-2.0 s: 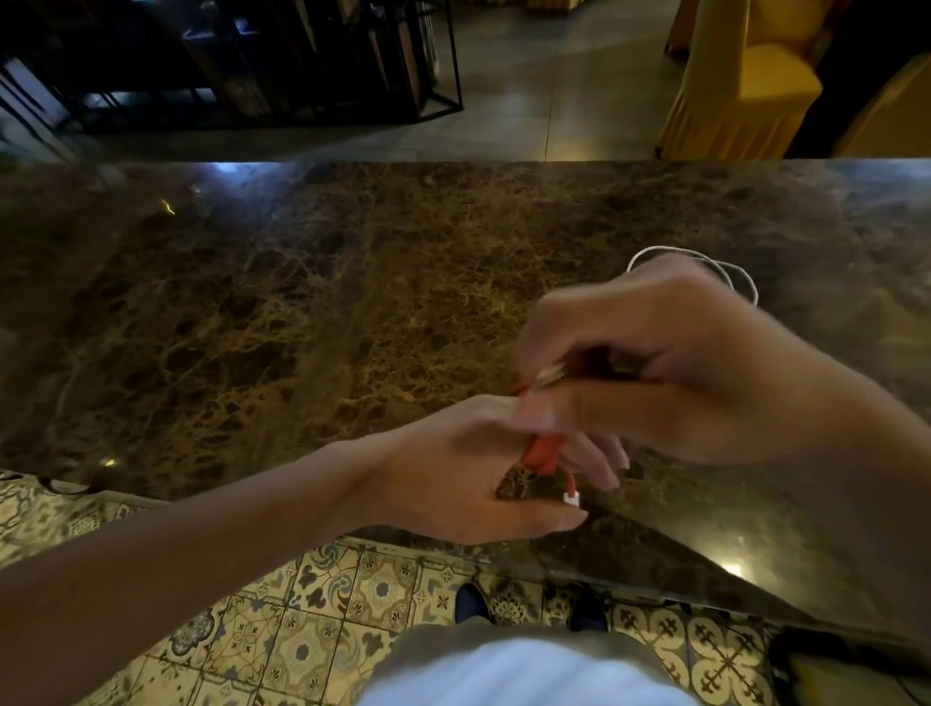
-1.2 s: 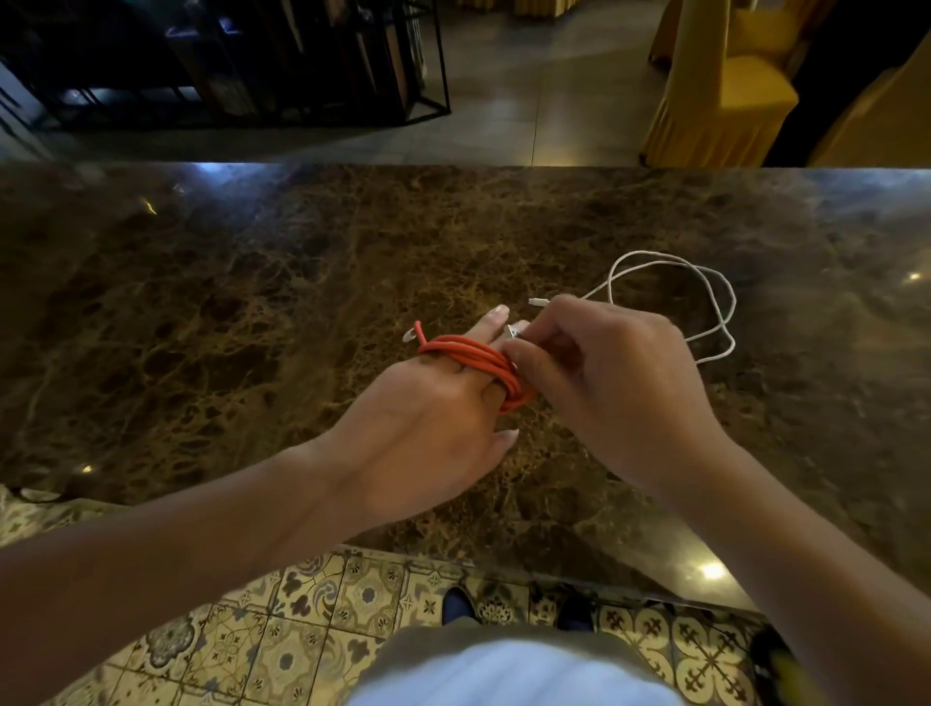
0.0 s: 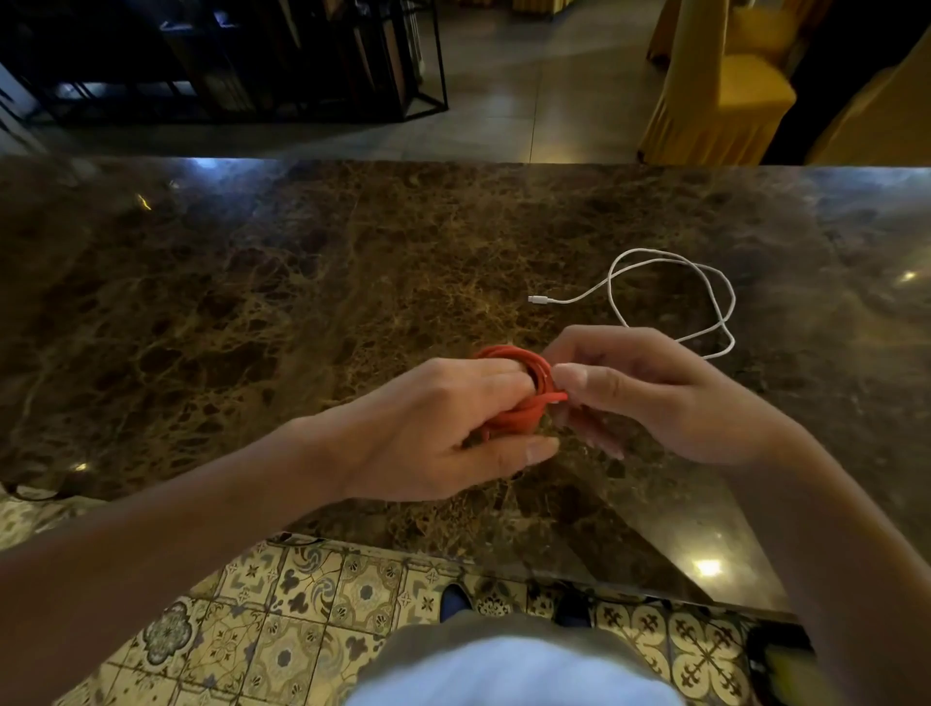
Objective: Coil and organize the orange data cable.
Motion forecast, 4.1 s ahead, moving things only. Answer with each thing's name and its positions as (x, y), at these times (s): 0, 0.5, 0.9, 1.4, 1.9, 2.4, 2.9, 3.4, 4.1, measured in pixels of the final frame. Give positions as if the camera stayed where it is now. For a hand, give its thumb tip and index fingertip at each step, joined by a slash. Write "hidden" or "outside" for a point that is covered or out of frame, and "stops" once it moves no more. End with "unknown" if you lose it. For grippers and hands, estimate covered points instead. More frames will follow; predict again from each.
orange data cable: (524, 390) (502, 359) (503, 376) (509, 388) (511, 371) (515, 338) (541, 359) (539, 377) (540, 371)
left hand: (548, 430)/(515, 436) (510, 313)/(470, 411) (509, 308)/(508, 380) (507, 339)/(506, 384) (486, 337)/(506, 358) (481, 336)/(498, 329) (507, 364)/(518, 337) (506, 365)/(524, 348) (500, 364)/(519, 352)
right hand: (551, 373)/(547, 402) (521, 380)/(509, 347) (517, 380)/(527, 366) (510, 365)/(512, 323) (542, 335)/(543, 319) (584, 375)/(559, 360) (613, 312)/(576, 349) (542, 392)/(538, 429) (597, 326)/(597, 330)

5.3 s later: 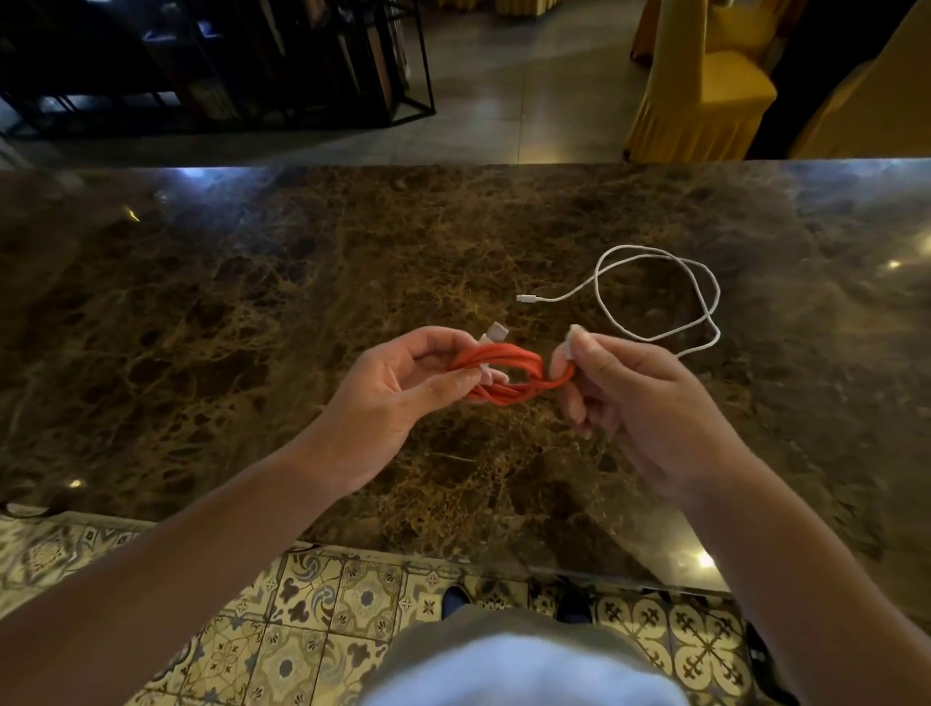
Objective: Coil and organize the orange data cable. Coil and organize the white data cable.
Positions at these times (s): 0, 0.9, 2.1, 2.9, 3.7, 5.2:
orange data cable: (503, 373) (500, 370) (474, 373) (407, 364) (278, 351) (268, 349)
white data cable: (655, 296) (655, 296) (655, 296) (655, 296) (655, 296) (683, 294)
left hand: (470, 375)/(480, 350) (489, 360)/(498, 339) (463, 355)/(478, 343) (376, 341)/(391, 343) (243, 336)/(240, 329) (444, 306)/(446, 288)
right hand: (580, 338)/(551, 380) (532, 374)/(516, 395) (512, 374)/(482, 378) (423, 342)/(415, 355) (282, 331)/(294, 337) (559, 319)/(562, 293)

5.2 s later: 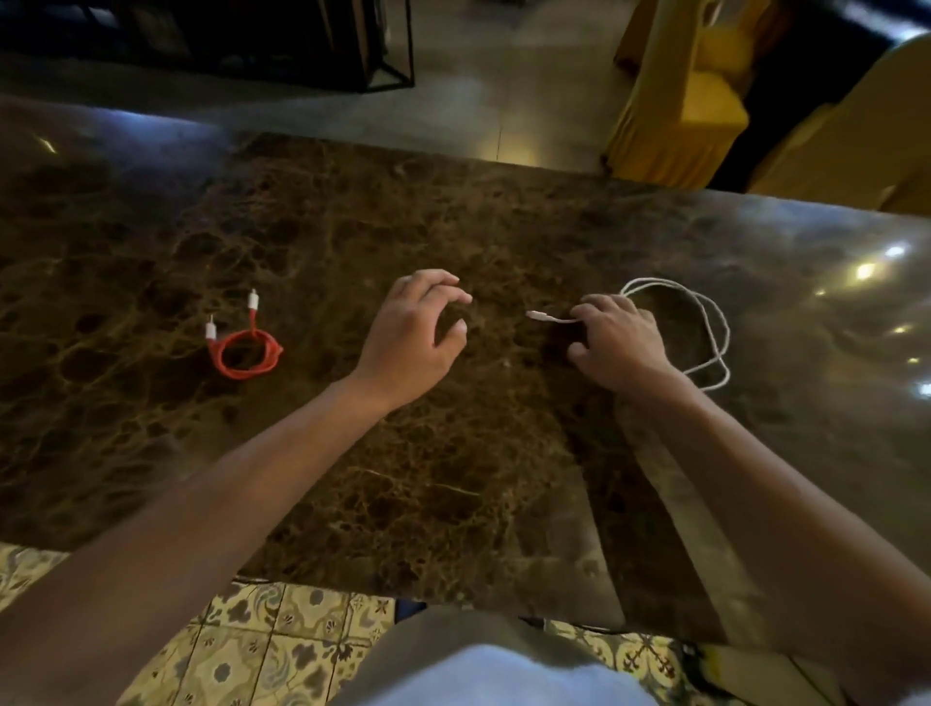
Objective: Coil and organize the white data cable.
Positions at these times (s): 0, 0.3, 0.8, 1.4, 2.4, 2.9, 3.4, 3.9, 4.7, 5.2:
white data cable: (679, 323) (688, 349) (650, 356) (612, 344) (610, 333) (535, 341) (564, 363) (611, 380) (535, 330) (605, 327)
left hand: (460, 326)/(461, 305) (522, 345)/(526, 326) (581, 365)/(561, 384) (498, 336)/(491, 311) (498, 328)/(471, 375) (541, 353)/(524, 385) (486, 330)/(489, 347) (622, 395)/(641, 441) (576, 302)/(595, 332) (535, 327)/(540, 370)
right hand: (572, 346)/(574, 316) (596, 361)/(587, 357) (605, 367)/(601, 351) (654, 380)/(640, 385) (766, 331)/(775, 307) (561, 383)/(566, 368) (651, 389)/(635, 401) (670, 291)/(638, 286) (572, 407)/(564, 413) (772, 383)/(776, 392)

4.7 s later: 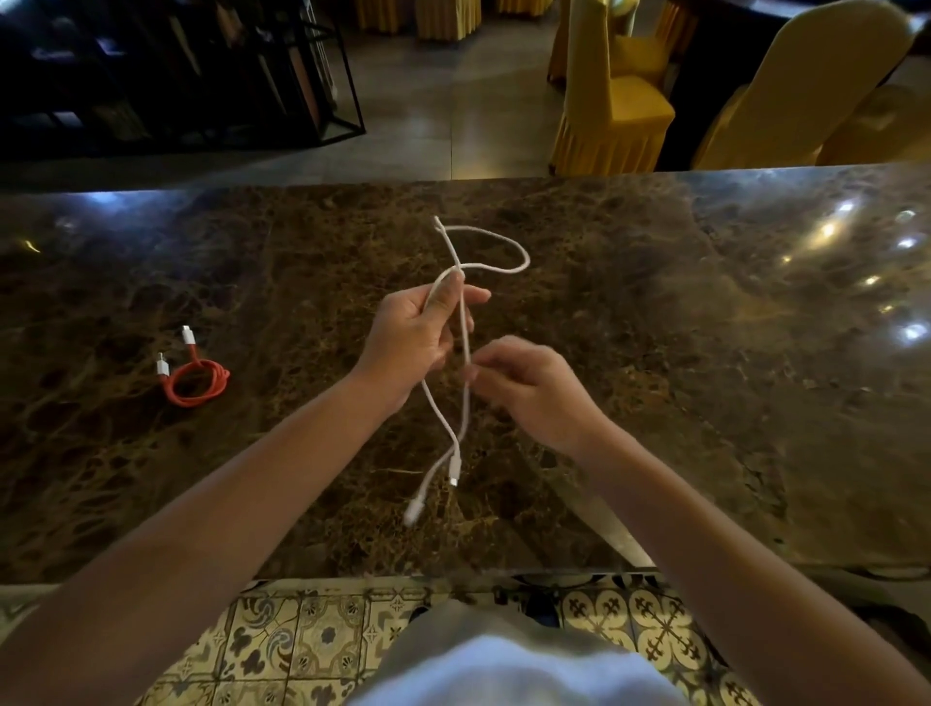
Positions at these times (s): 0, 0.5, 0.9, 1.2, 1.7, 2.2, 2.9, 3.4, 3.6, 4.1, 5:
white data cable: (464, 320) (535, 310) (515, 349) (514, 358) (538, 387) (531, 420) (551, 422) (555, 419) (562, 424) (514, 407) (474, 402)
left hand: (453, 275)/(482, 300) (430, 305)/(446, 344) (483, 344)/(485, 369) (478, 355)/(467, 363) (445, 355)/(456, 379) (472, 365)/(487, 389) (533, 453)/(563, 421) (566, 472)/(611, 425) (590, 489)/(634, 403) (536, 404)/(565, 311) (457, 393)/(497, 348)
right hand: (472, 369)/(465, 375) (661, 324)/(672, 333) (476, 361)/(480, 301) (460, 343)/(483, 353) (563, 300)/(548, 279) (479, 346)/(497, 385) (529, 390)/(497, 374) (537, 357)/(532, 374) (530, 359)/(517, 373) (480, 411)/(487, 440) (491, 414)/(497, 441)

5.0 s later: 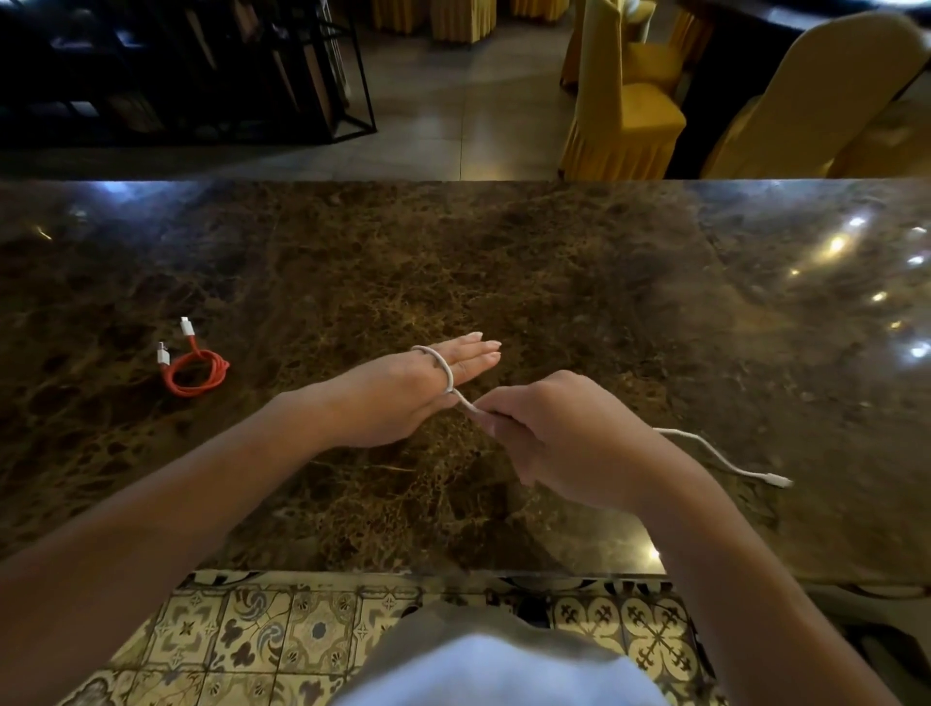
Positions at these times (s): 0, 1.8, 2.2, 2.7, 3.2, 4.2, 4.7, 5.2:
white data cable: (468, 400) (493, 421) (463, 373) (443, 357) (447, 357) (465, 407) (497, 392) (458, 369)
left hand: (452, 391)/(493, 348) (527, 420)/(547, 374) (486, 383)/(531, 320) (469, 370)/(508, 309) (451, 369)/(493, 315) (442, 444)/(495, 467) (537, 423)/(586, 416) (472, 327)/(513, 300)
right hand: (483, 413)/(489, 440) (464, 397)/(465, 424) (467, 377)/(455, 396) (453, 365)/(457, 398) (463, 377)/(475, 386) (474, 380)/(464, 381) (444, 377)/(475, 419) (445, 380)/(472, 423)

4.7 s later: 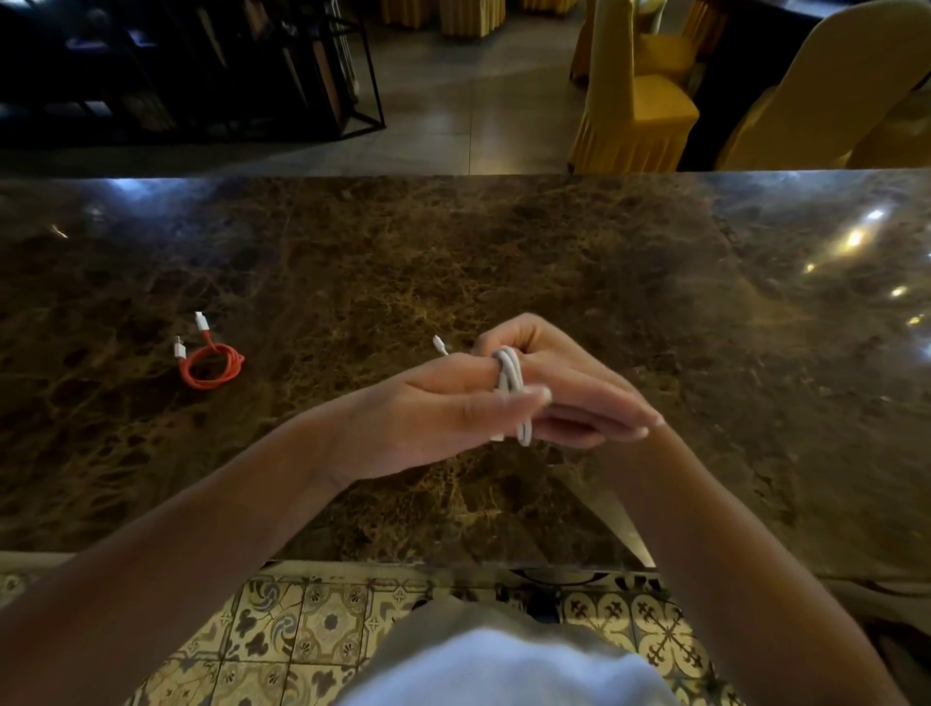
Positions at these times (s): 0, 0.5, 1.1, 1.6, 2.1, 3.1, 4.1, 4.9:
white data cable: (512, 383) (472, 361) (457, 378) (450, 367) (462, 349) (452, 395) (445, 401) (471, 426)
left hand: (554, 413)/(602, 407) (487, 319)/(527, 292) (483, 341)/(500, 297) (443, 358)/(468, 290) (454, 379)/(483, 382) (448, 426)/(460, 433) (468, 421)/(485, 426) (525, 518)/(569, 440)
right hand: (458, 368)/(490, 409) (458, 373)/(486, 415) (473, 409)/(479, 401) (489, 459)/(462, 419) (527, 296)/(459, 350) (536, 360)/(532, 322) (449, 378)/(469, 385) (482, 367)/(489, 400)

